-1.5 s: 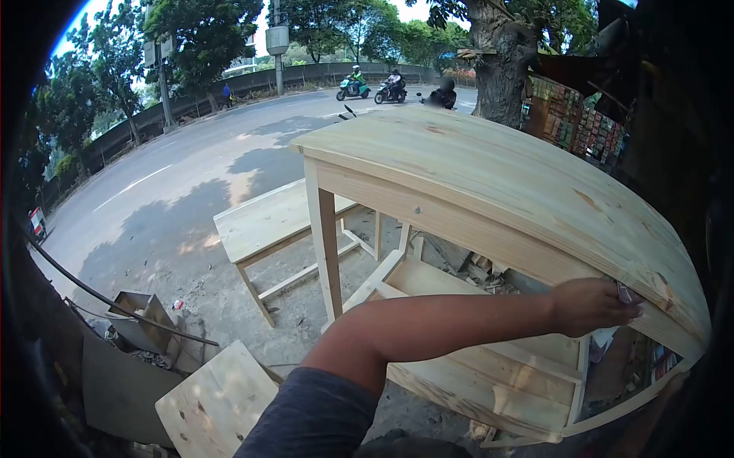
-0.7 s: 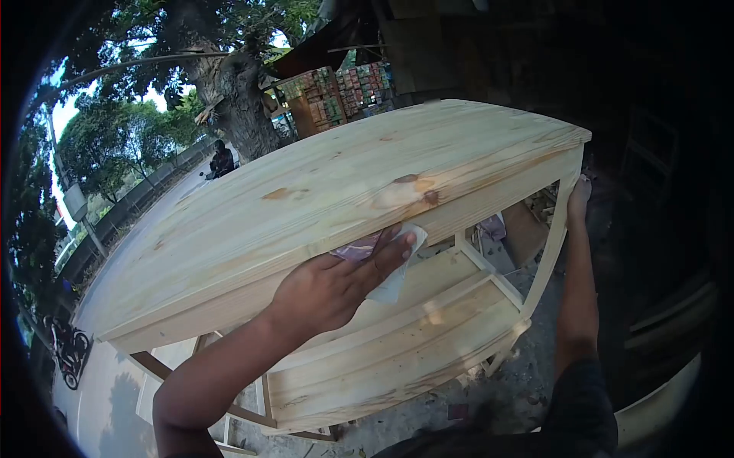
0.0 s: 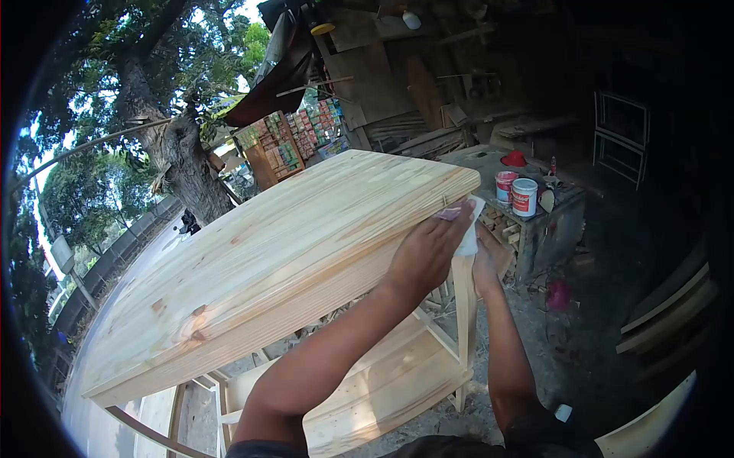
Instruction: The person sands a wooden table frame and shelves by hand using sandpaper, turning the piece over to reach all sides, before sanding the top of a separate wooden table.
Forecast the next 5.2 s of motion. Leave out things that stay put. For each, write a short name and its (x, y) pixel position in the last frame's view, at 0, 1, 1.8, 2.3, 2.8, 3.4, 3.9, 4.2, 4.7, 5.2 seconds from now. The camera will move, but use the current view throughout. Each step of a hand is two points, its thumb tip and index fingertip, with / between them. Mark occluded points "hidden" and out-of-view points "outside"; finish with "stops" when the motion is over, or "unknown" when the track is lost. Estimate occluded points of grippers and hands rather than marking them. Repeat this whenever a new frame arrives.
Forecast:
folded sandpaper sheet: (466, 222) (482, 266) (462, 203) (199, 349) (143, 378) (142, 379) (134, 387) (175, 355) (233, 322) (427, 209)
left hand: (445, 251)/(463, 215) (473, 291)/(482, 260) (167, 380)/(153, 366) (114, 377)/(108, 371) (116, 383)/(106, 373) (109, 384)/(107, 372) (107, 386)/(108, 373) (108, 387)/(107, 374) (104, 387)/(103, 374) (207, 379)/(164, 349)
right hand: (472, 253)/(467, 242) (475, 283)/(471, 277) (458, 216)/(470, 180) (192, 358)/(192, 327) (154, 382)/(137, 360) (145, 389)/(133, 372) (144, 395)/(125, 376) (177, 359)/(162, 339) (247, 333)/(233, 305) (386, 234)/(405, 193)

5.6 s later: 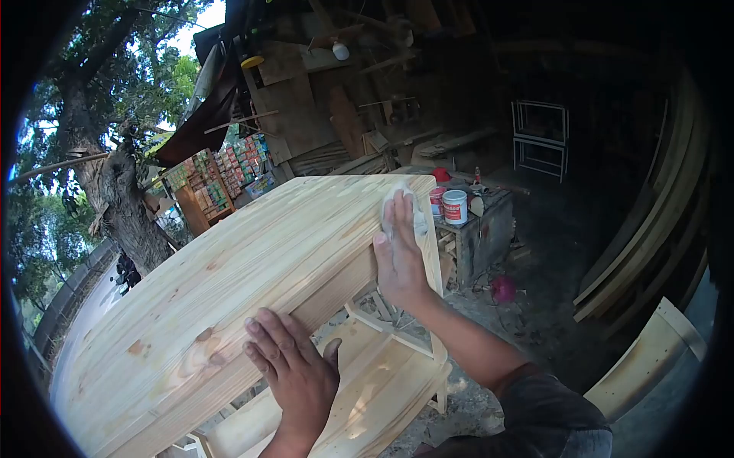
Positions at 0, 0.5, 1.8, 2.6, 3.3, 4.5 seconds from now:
folded sandpaper sheet: (401, 210) (432, 172) hidden hidden (116, 455) (190, 364)
left hand: (331, 342)/(281, 312) (369, 307)/(347, 263) unknown
right hand: (397, 213)/(409, 183) (426, 174)/(421, 172) unknown

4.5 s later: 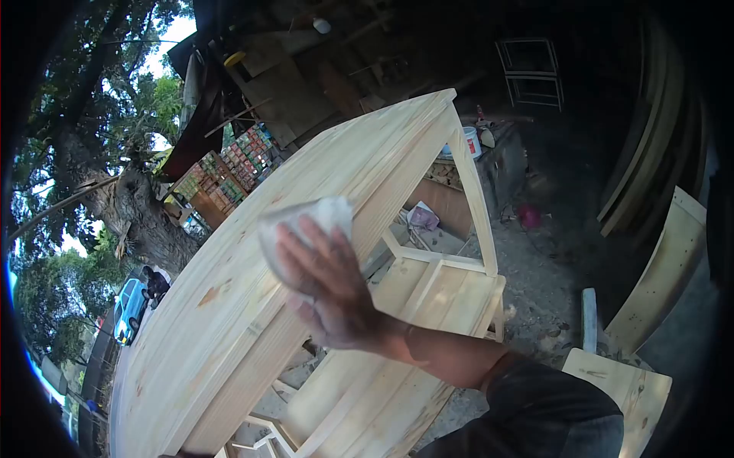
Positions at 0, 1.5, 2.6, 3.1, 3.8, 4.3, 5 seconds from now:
folded sandpaper sheet: (305, 235) (465, 161) (440, 104) (440, 91) (371, 104) (375, 100) (410, 98)
left hand: (163, 455)/outside (457, 129)/(449, 137) (468, 163)/(451, 181) (468, 140)/(450, 163) (465, 142)/(450, 160) (465, 151)/(452, 165) (441, 87)/(437, 80)
right hand: (294, 299)/(276, 252) (472, 172)/(455, 158) (455, 114)/(448, 93) (443, 102)/(447, 88) (377, 110)/(367, 101) (385, 105)/(376, 105) (429, 109)/(422, 88)

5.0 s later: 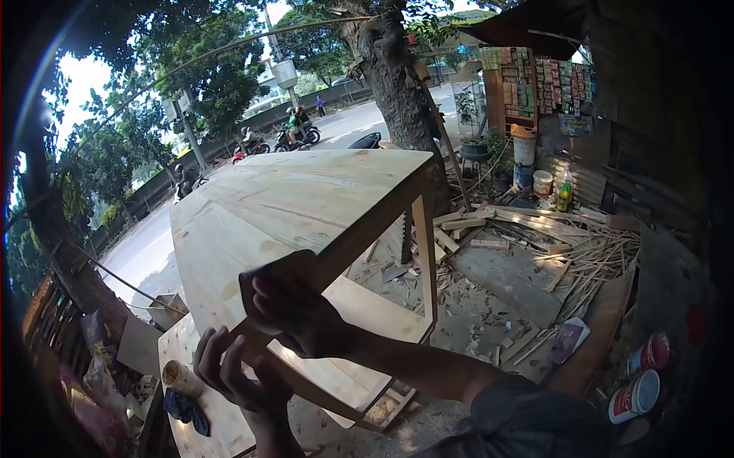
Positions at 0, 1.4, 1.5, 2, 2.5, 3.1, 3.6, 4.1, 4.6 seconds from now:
folded sandpaper sheet: (275, 286) (433, 151) (446, 135) (398, 166) (292, 264) (425, 134) (444, 137) (383, 138) (402, 138)
left hand: (260, 355)/(231, 335) (340, 246)/(313, 221) (341, 245)/(314, 219) (348, 235)/(319, 218) (222, 348)/(197, 337) (245, 329)/(203, 348) (274, 292)/(236, 329) (326, 237)/(289, 274) (331, 252)/(300, 252)
right hand: (273, 326)/(252, 305) (399, 159)/(428, 145) (416, 141)/(432, 137) (377, 205)/(394, 163) (295, 315)/(282, 268) (416, 133)/(416, 144) (448, 152)/(443, 132) (393, 149)/(381, 161) (419, 148)/(403, 146)

